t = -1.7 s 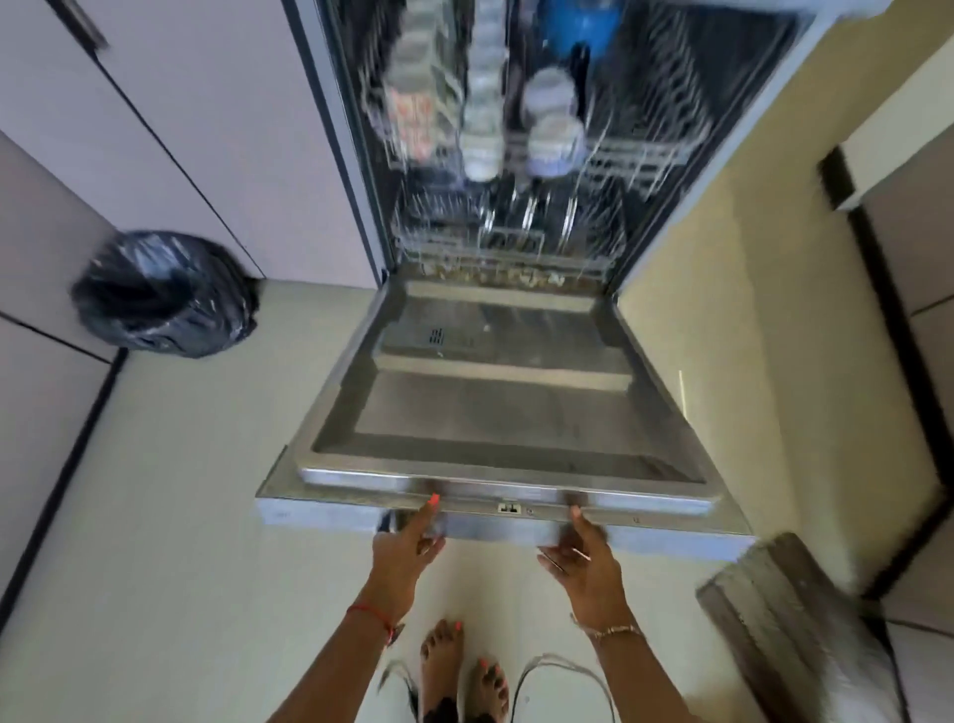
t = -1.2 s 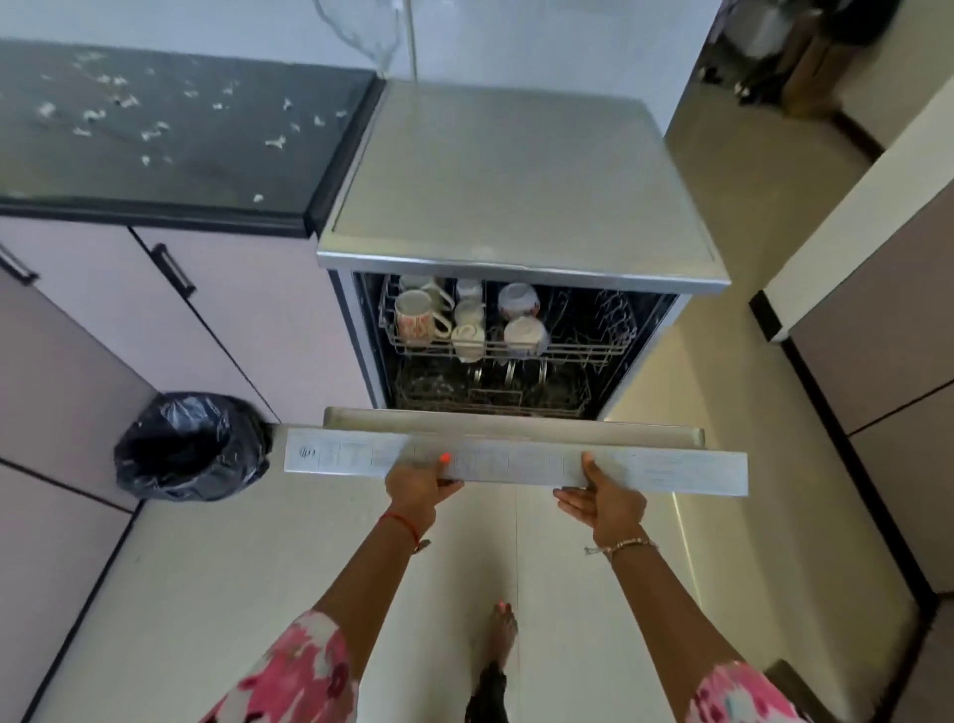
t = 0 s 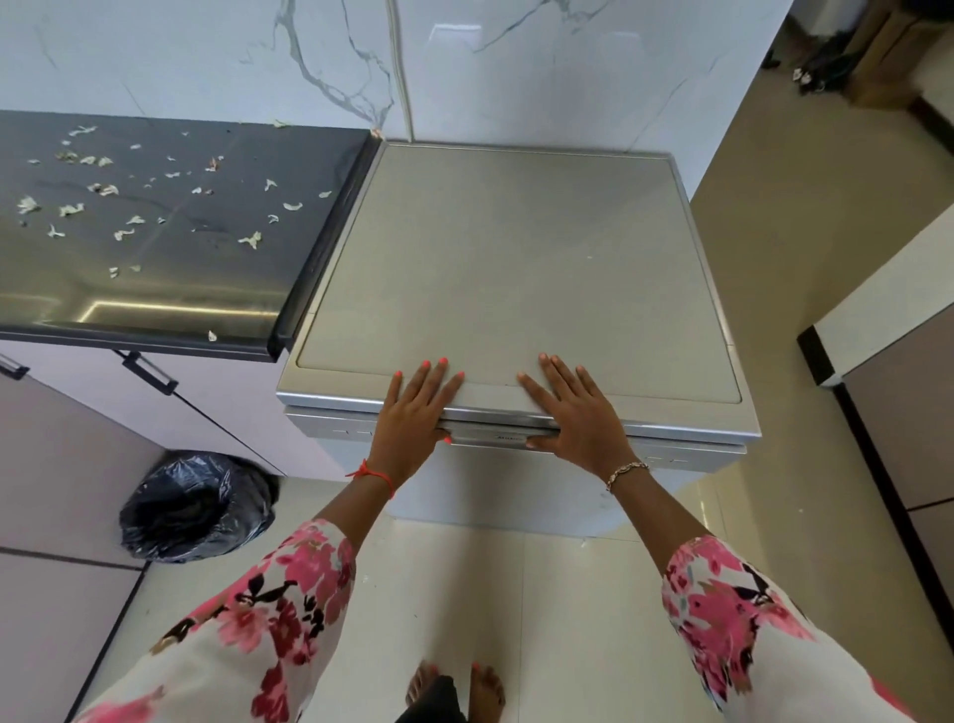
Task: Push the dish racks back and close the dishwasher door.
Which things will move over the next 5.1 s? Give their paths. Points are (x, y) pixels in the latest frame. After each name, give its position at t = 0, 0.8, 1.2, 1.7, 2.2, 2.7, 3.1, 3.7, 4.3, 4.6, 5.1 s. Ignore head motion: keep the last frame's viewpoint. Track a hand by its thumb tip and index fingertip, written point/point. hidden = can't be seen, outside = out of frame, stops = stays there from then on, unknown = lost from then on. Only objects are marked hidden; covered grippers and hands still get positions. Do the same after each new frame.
left hand: (441, 457)/(455, 381) (407, 301)/(401, 295) (381, 197)/(382, 198) (415, 148)/(417, 143) (413, 157)/(419, 150) (414, 147)/(409, 131) (390, 166)/(382, 147) (344, 454)/(340, 428) (332, 452)/(314, 417) (341, 427)/(317, 403) (340, 431)/(318, 412)
right hand: (527, 454)/(524, 375) (473, 269)/(490, 271) (423, 62)/(438, 80) outside outside outside (416, 140)/(432, 150) (407, 455)/(416, 454) (358, 466)/(359, 431) (352, 444)/(354, 414) (356, 446)/(350, 415)

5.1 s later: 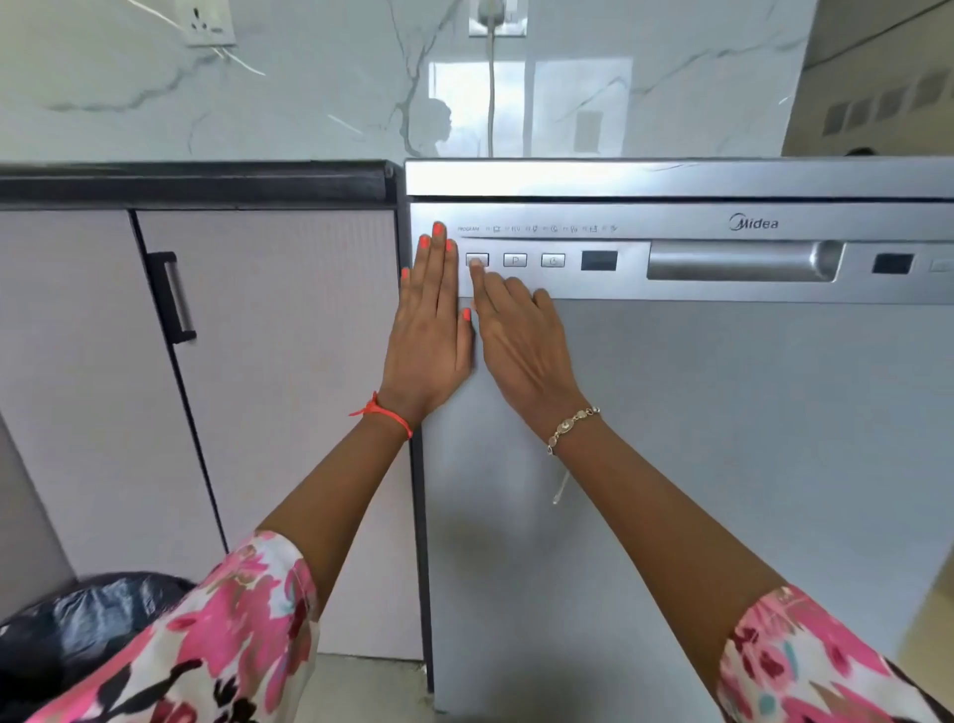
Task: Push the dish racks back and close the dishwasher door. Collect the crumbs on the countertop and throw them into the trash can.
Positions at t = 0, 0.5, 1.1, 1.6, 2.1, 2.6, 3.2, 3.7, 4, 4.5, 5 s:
bunch of peel crumbs: (237, 213) (237, 213) (237, 213) (237, 213) (237, 213) (237, 213) (237, 213) (237, 213) (237, 213) (237, 213) (253, 229)
left hand: (461, 300)/(444, 238) (459, 308)/(442, 240) (458, 304)/(439, 239) (457, 303)/(438, 240) (458, 304)/(438, 240) (461, 310)/(442, 244) (417, 223)/(418, 183) (345, 29)/(335, 43) (267, 28)/(265, 48) (186, 145)/(186, 146) (200, 174)/(199, 175)
right hand: (492, 303)/(483, 266) (521, 347)/(508, 306) (521, 350)/(512, 311) (533, 350)/(516, 313) (534, 352)/(517, 314) (533, 352)/(518, 317) (475, 216)/(486, 247) (397, 0)/(416, 70) outside/(320, 38) (219, 96)/(296, 155) (268, 140)/(322, 158)

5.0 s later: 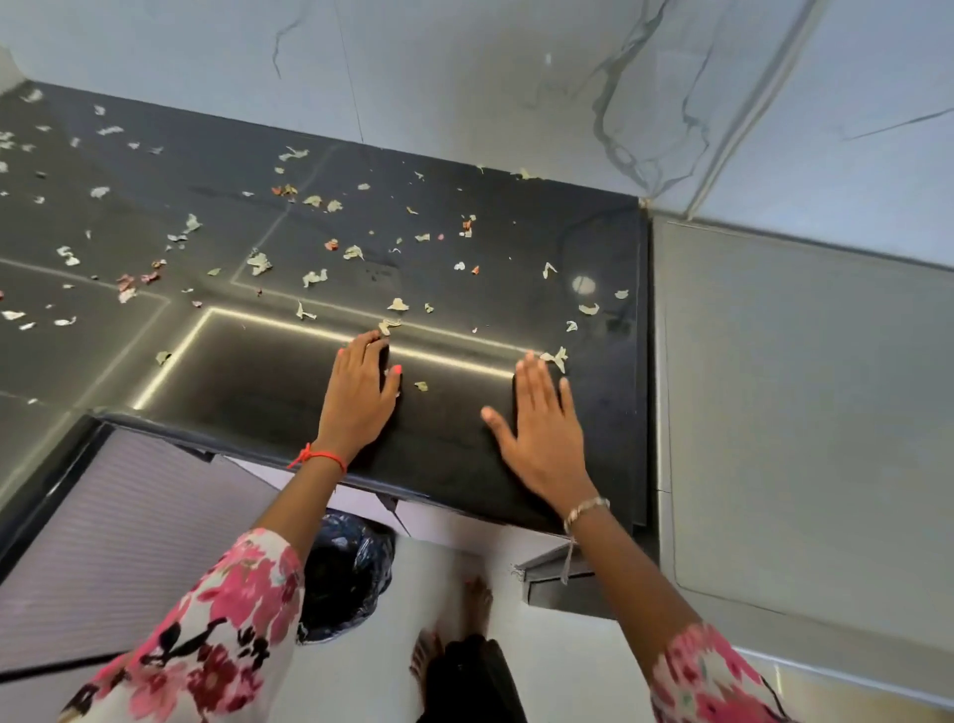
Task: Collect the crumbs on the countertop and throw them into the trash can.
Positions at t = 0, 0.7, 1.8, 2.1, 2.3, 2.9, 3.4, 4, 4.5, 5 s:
bunch of peel crumbs: (400, 276) (410, 290) (399, 330) (404, 324) (414, 334) (415, 334) (416, 333) (410, 337) (402, 333) (394, 320)
left hand: (392, 367)/(383, 344) (358, 316)/(357, 296) (330, 301)/(342, 289) (338, 275)/(344, 263) (355, 235)/(357, 223) (361, 209)/(355, 192) (362, 209)/(355, 191) (358, 208)/(354, 190) (314, 189)/(313, 178) (299, 195)/(294, 180)
right hand: (489, 406)/(527, 356) (571, 286)/(615, 271) (466, 218)/(491, 198) (436, 221)/(435, 204) (430, 235)/(435, 211) (513, 170)/(517, 170) (461, 174)/(464, 170) (412, 194)/(427, 168) (368, 188)/(379, 163) (356, 163)/(355, 155)

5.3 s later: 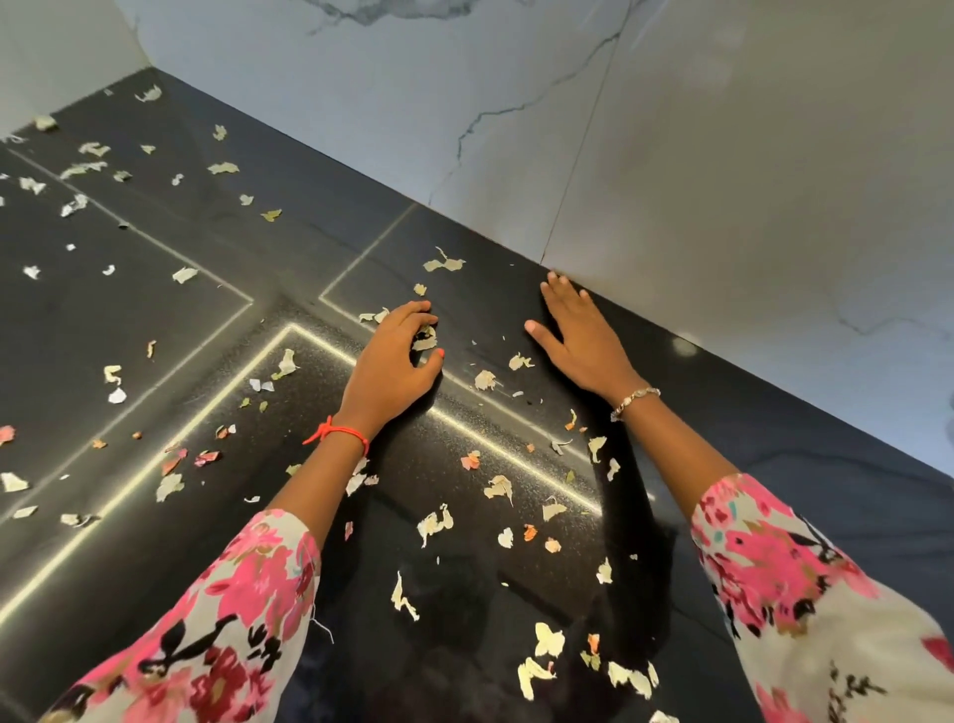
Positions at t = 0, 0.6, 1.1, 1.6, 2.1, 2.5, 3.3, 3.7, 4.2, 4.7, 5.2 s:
bunch of peel crumbs: (507, 499) (480, 487) (508, 532) (499, 548) (504, 567) (508, 561) (500, 568) (517, 585) (536, 706) (481, 680) (412, 629)
left hand: (442, 346)/(437, 316) (373, 355)/(383, 326) (349, 446)/(362, 426) (357, 464)/(352, 420) (364, 465)/(358, 425) (365, 505)/(354, 454) (379, 583)/(352, 519) (381, 610)/(345, 543) (391, 665)/(355, 594) (387, 674)/(359, 595) (313, 673)/(325, 596)
right hand: (531, 322)/(543, 284) (413, 283)/(423, 244) (494, 372)/(492, 335) (478, 364)/(483, 315) (451, 468)/(450, 399) (624, 473)/(650, 420) (506, 512)/(528, 438) (629, 574)/(647, 508) outside outside/(551, 709) outside/(536, 695)

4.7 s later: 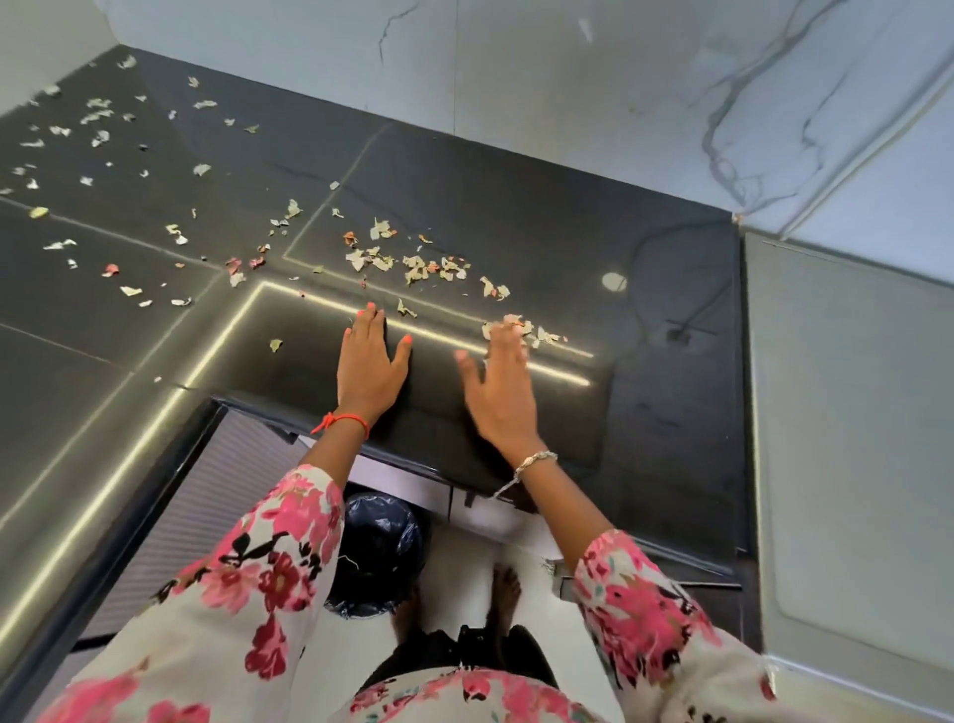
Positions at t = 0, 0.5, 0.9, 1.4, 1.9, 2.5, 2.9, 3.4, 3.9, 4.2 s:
bunch of peel crumbs: (455, 294) (412, 286) (413, 282) (395, 269) (389, 290) (366, 318) (370, 327) (357, 321) (359, 327) (351, 328)
left hand: (404, 335)/(377, 307) (360, 343)/(357, 311) (353, 341)/(348, 308) (296, 288)/(294, 263) (276, 281)/(274, 257) (267, 277)/(260, 253) (250, 271)/(235, 252) (215, 275)/(202, 246) (239, 293)/(230, 266) (253, 298)/(243, 276)
right hand: (459, 353)/(500, 320) (448, 345)/(490, 319) (403, 322)/(469, 309) (395, 277)/(450, 257) (398, 245)/(444, 226) (295, 248)/(322, 220) (309, 188)/(329, 166) (230, 254)/(218, 239) (298, 257)/(282, 254) (322, 270)/(301, 275)

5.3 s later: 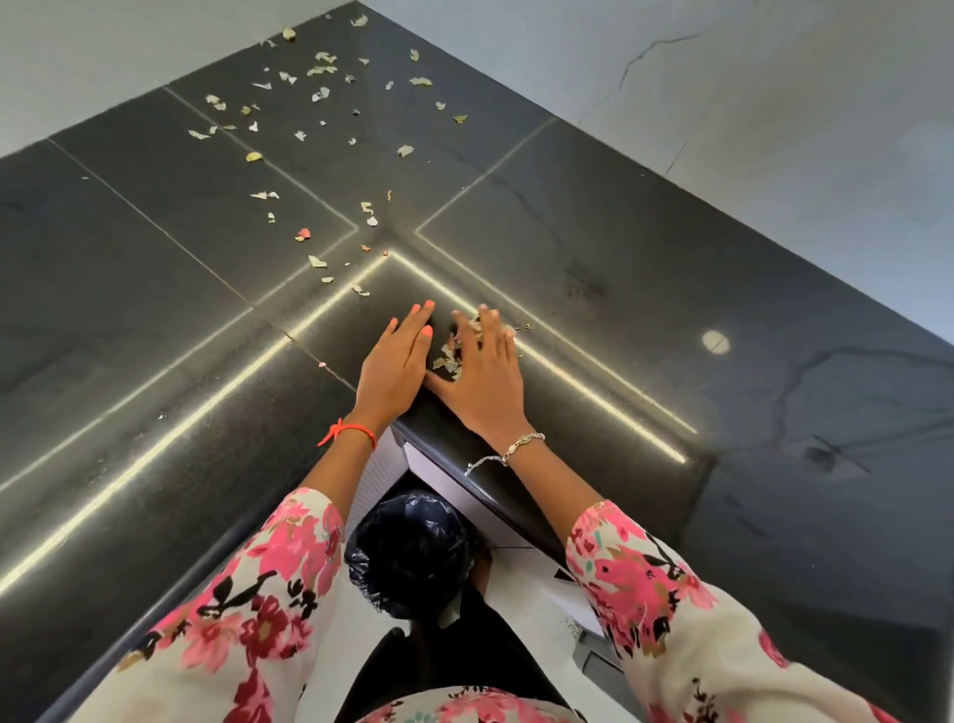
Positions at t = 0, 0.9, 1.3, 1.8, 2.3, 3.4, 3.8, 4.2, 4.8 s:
bunch of peel crumbs: (455, 353) (447, 331) (434, 341) (429, 347) (386, 362) (398, 380) (369, 462) (387, 492) (392, 467)
left hand: (425, 327)/(429, 301) (423, 321)/(455, 306) (441, 317)/(468, 291) (415, 313)/(419, 320) (370, 327)/(373, 335) (392, 354)/(401, 335) (382, 419)/(382, 412) (388, 469)/(402, 457) (387, 439)/(416, 423)
right hand: (424, 362)/(461, 311) (451, 319)/(438, 307) (445, 325)/(424, 323) (505, 316)/(508, 298) (452, 393)/(423, 354) (439, 333)/(418, 315) (418, 409)/(450, 354) (402, 387)/(406, 337) (340, 390)/(311, 369)

